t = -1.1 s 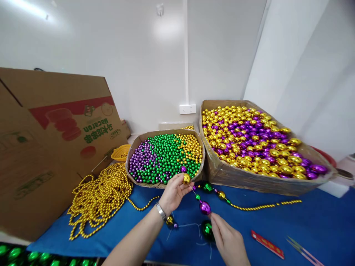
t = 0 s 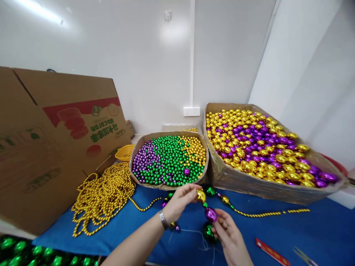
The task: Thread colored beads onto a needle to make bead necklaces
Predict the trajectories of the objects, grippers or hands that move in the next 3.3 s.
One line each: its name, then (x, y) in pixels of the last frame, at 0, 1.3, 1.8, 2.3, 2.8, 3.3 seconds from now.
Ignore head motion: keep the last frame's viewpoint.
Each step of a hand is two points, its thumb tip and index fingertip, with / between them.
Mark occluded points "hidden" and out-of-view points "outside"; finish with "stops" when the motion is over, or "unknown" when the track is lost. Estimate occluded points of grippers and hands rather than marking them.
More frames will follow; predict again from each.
long beading needle: (207, 208) hidden (201, 206) (204, 209) (206, 209) (217, 196)
multicolored bead necklace: (210, 191) hidden (193, 191) (196, 191) (197, 190) (184, 192)
medium gold bead: (201, 196) hidden (195, 196) (197, 198) (198, 198) (217, 211)
small purple bead: hidden hidden (175, 175) (185, 182) (191, 187) hidden
left hand: (196, 188)/(200, 187) (158, 155)/(157, 154) (175, 174)/(177, 172) (184, 181)/(185, 181) (188, 183)/(188, 183) (213, 191)/(216, 191)

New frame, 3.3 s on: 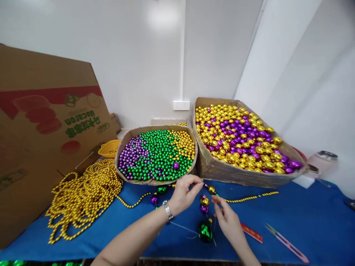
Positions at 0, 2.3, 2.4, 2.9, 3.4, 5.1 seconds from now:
long beading needle: (205, 188) (221, 186) (204, 199) (175, 221) (178, 222) hidden
medium gold bead: (204, 201) (161, 214) stops
large green bead: hidden hidden (46, 252) (153, 197) (160, 204) hidden
right hand: (213, 202)/(211, 196) (222, 208)/(218, 206) (208, 219)/(204, 216) (191, 242)/(184, 236) (192, 237)/(185, 232) unknown

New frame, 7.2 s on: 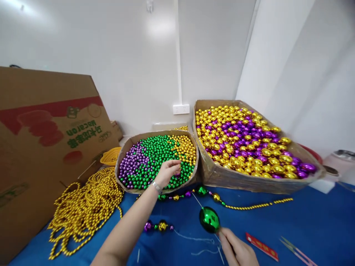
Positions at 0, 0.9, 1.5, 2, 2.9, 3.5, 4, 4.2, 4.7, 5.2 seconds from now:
long beading needle: hidden (196, 207) (197, 209) (200, 211) (196, 204) (196, 206) (196, 206) (199, 208) (202, 216) (195, 200)
large green bead: hidden (203, 218) (201, 218) (204, 228) (209, 235) stops
purple oval bead: (177, 173) (177, 173) (177, 173) (177, 173) (180, 186) (179, 190) (180, 189) (186, 193) (193, 206) (204, 213)
left hand: (181, 165)/(182, 164) (192, 199)/(189, 191) (196, 204)/(194, 195) (199, 203)/(201, 205) (179, 183)/(183, 177) (179, 186)/(184, 182) (181, 185)/(184, 183) (188, 192)/(190, 187) (196, 205)/(196, 198) (178, 179)/(180, 179)

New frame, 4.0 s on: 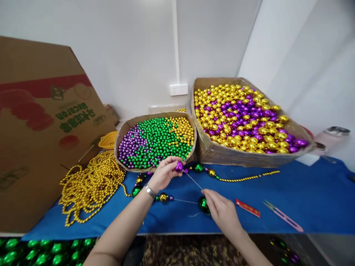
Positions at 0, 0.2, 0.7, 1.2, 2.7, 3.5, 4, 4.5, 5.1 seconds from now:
long beading needle: (194, 180) (196, 181) (198, 187) (192, 176) (199, 172) (197, 167) (195, 164) (187, 165) (188, 170)
purple oval bead: (179, 166) (184, 170) (190, 180) (200, 185) (207, 183) (204, 177) (203, 173) (196, 174) (192, 174)
small green bead: hidden hidden hidden hidden (202, 176) (199, 170) (198, 167) (190, 168) (186, 169)
medium gold bead: hidden hidden hidden hidden hidden hidden (180, 148) (175, 156) (178, 161)
left hand: (179, 163)/(182, 160) (186, 168)/(187, 164) (193, 179)/(194, 174) (176, 158)/(178, 158) (205, 149)/(205, 145) (234, 141)/(241, 139) (177, 146)/(179, 143) (171, 152)/(177, 151) (178, 158)/(180, 157)
right hand: (208, 195)/(201, 191) (209, 194)/(203, 191) (207, 196)/(201, 193) (209, 195)/(203, 191) (213, 189)/(207, 192) unknown

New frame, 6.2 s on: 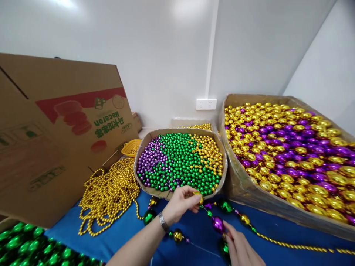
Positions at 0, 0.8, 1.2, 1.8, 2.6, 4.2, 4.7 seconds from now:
long beading needle: (207, 211) (208, 213) (208, 213) (206, 212) (208, 215) hidden (210, 220)
large green bead: (224, 247) (224, 247) (224, 247) (224, 247) (224, 247) hidden (219, 253)
purple oval bead: (218, 225) (220, 229) (219, 229) (218, 227) (218, 232) hidden (218, 233)
medium gold bead: (199, 198) (199, 199) (199, 199) (198, 198) (201, 201) hidden (203, 209)
small purple bead: hidden hidden hidden hidden hidden (181, 178) (196, 193)
left hand: (201, 195)/(200, 195) (200, 196)/(203, 194) (201, 198)/(202, 195) (201, 196)/(201, 195) (203, 203)/(207, 193) (180, 175)/(182, 173) (195, 192)/(194, 190)

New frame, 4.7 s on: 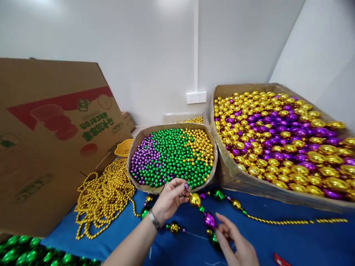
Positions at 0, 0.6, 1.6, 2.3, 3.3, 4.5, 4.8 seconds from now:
long beading needle: (202, 210) (206, 209) hidden (301, 216) outside (228, 242) (198, 251)
multicolored bead necklace: (184, 199) (184, 199) (186, 199) (182, 198) (182, 200) (174, 211) (174, 211)
large green bead: (215, 238) (216, 235) hidden (209, 219) (170, 219) (170, 226) hidden
purple oval bead: (210, 221) (213, 219) hidden hidden hidden (186, 239) (186, 239)
small green bead: (202, 209) (206, 209) hidden hidden (198, 234) (196, 242) hidden
medium gold bead: (195, 200) (199, 200) hidden (238, 249) (206, 239) (203, 249) (203, 249)
small purple bead: (186, 186) (193, 189) hidden (245, 246) (217, 247) (214, 257) (214, 257)
large green bead: hidden hidden hidden hidden hidden (100, 239) (170, 226)
left hand: (185, 185)/(185, 183) (196, 191)/(192, 186) (257, 208)/(258, 209) outside/(236, 239) (197, 243)/(199, 222) (108, 215)/(122, 215) (162, 214)/(173, 211)
right hand: (219, 232)/(216, 216) (225, 230)/(221, 214) (246, 223)/(239, 212) (299, 227)/(287, 223) outside/(354, 249) outside/(225, 251) outside

